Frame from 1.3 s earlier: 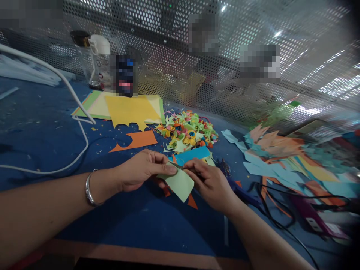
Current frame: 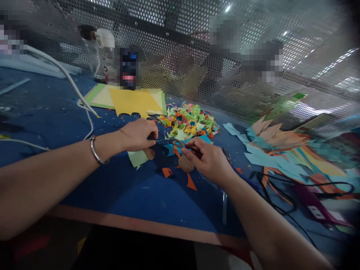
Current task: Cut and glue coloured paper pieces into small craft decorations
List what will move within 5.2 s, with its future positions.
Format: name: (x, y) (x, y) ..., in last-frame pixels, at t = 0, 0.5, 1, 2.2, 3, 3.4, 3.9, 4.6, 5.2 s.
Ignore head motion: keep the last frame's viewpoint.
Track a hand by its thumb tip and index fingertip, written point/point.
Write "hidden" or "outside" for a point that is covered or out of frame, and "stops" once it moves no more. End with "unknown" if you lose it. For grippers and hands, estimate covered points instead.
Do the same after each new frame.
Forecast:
thin pale green paper sliver: (168, 140) (165, 129) hidden hidden hidden hidden hidden hidden hidden
left hand: (154, 143)/(155, 142) (164, 131)/(162, 130) (179, 137)/(172, 135) (180, 144)/(173, 143) (181, 158)/(177, 160) (180, 159)/(178, 161) (183, 164)/(177, 162) stops
right hand: (182, 150)/(188, 152) (181, 153)/(186, 155) (184, 156)/(191, 157) (182, 155)/(179, 156) (179, 151)/(183, 151) (181, 150)/(186, 149) (179, 151)/(186, 149) (180, 150)/(185, 148) (188, 144)/(192, 144)

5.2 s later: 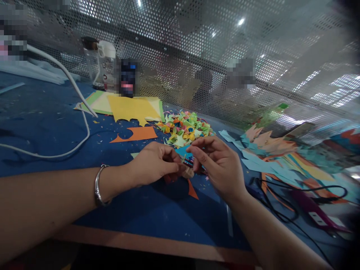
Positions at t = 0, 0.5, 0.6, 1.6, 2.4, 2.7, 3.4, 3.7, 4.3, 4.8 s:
thin blue pen-like tool: hidden hidden hidden hidden hidden hidden hidden (212, 191) (223, 140) (209, 142)
bright blue paper strip: (183, 151) (183, 151) (183, 151) (183, 151) (183, 151) (194, 149) (190, 154) (189, 158) stops
left hand: (184, 168)/(179, 168) (185, 166)/(178, 167) (185, 168)/(179, 169) (174, 142)/(168, 139) (178, 151)/(173, 148) (178, 151)/(174, 148) (176, 149)/(173, 147) (175, 146)/(169, 144) (176, 147)/(171, 146) (180, 152)/(174, 147)
right hand: (191, 147)/(194, 148) (181, 155)/(184, 158) (181, 156)/(185, 161) (198, 159)/(198, 162) (203, 169)/(199, 168) (206, 171)/(200, 165) (202, 172)/(191, 175) (203, 179)/(194, 177) (214, 141)/(215, 141) (202, 142)/(203, 143)

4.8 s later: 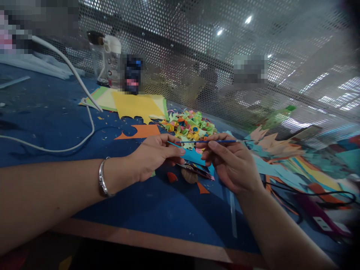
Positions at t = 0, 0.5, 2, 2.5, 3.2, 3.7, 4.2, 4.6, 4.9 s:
thin blue pen-like tool: (217, 142) (215, 143) (222, 150) (224, 151) (225, 156) stops
thin pale green paper sliver: (175, 145) (185, 154) hidden (185, 152) hidden hidden hidden hidden hidden
left hand: (186, 151)/(180, 145) (180, 132)/(182, 148) (193, 154)/(190, 149) (190, 142)/(189, 146) (195, 158)/(188, 151) (194, 161)/(188, 152) (192, 156)/(185, 149) (189, 155)/(184, 148) (187, 152)/(183, 147)
right hand: (209, 142)/(210, 142) (208, 142)/(210, 144) (206, 149)/(206, 156) (206, 150)/(207, 156) (205, 156)/(205, 159) (204, 157)/(204, 160) (203, 157)/(203, 159) (203, 155)/(204, 159) (206, 154)/(207, 157)

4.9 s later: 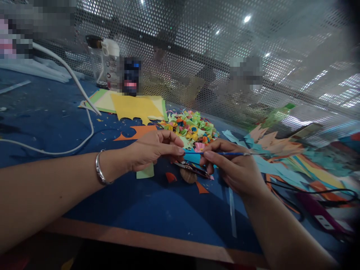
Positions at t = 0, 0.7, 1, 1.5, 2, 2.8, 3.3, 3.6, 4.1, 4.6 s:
thin blue pen-like tool: (222, 154) (224, 150) (225, 150) (224, 151) (224, 150) (224, 148) (229, 145) (243, 149) (196, 176) (179, 193)
left hand: (185, 152)/(181, 147) (183, 153)/(184, 145) (186, 157)/(183, 147) (186, 155)/(180, 147) (185, 157)/(181, 151) (189, 156)/(182, 153) (186, 153)/(179, 148) (178, 144)/(173, 138) (178, 143)/(172, 138) (178, 146)/(174, 141)
right hand: (204, 153)/(204, 157) (208, 148)/(209, 156) (208, 148)/(209, 156) (207, 149)/(207, 156) (206, 146)/(207, 159) (211, 143)/(210, 156) (216, 140)/(214, 153) (215, 142)/(213, 155) (187, 170)/(187, 176) (203, 157)/(202, 159)

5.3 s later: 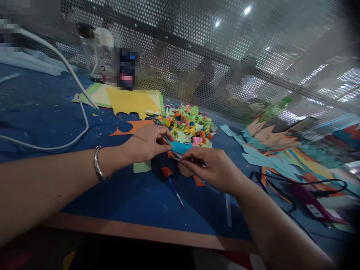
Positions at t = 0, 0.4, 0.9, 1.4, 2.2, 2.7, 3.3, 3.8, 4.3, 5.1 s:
small rounded orange paper piece: (166, 172) (166, 172) (166, 159) (166, 148) (167, 150) (179, 143) (182, 146) (180, 149) (183, 151) (183, 148)
left hand: (171, 149)/(173, 144) (174, 163)/(171, 162) (164, 171)/(168, 175) (168, 159)/(173, 160) (178, 158)/(184, 156) (184, 150)/(180, 140) (181, 145)/(187, 142) (182, 147)/(181, 145) (187, 145)/(182, 148) (186, 145)/(186, 146)
right hand: (185, 162)/(182, 165) (182, 167)/(181, 171) (177, 185)/(182, 188) (185, 166)/(185, 169) (186, 151)/(192, 163) (186, 150)/(189, 159) (189, 148)/(191, 158) (187, 150)/(188, 157) (189, 150)/(191, 155) (192, 149)/(194, 155)

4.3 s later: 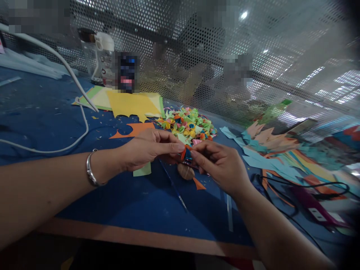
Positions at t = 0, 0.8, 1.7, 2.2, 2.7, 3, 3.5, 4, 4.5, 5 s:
small rounded orange paper piece: (183, 154) (183, 151) (179, 150) (177, 151) (177, 150) (177, 155) (181, 160) (179, 162) (180, 160) (182, 159)
left hand: (187, 148)/(183, 151) (186, 148)/(187, 149) (181, 152)/(182, 151) (178, 153)/(184, 148) (174, 153)/(185, 152) (171, 155)/(182, 156) (169, 157)/(177, 161) (170, 158)/(176, 164) (172, 158)/(179, 165) (175, 160)/(181, 153)
right hand: (190, 153)/(191, 158) (192, 152)/(195, 158) (187, 156)/(189, 161) (189, 157)/(187, 160) (189, 157)/(190, 162) (187, 159)/(188, 164) (185, 160)/(186, 169) (183, 164)/(181, 167) (184, 166)/(184, 170) (186, 165)/(182, 166)

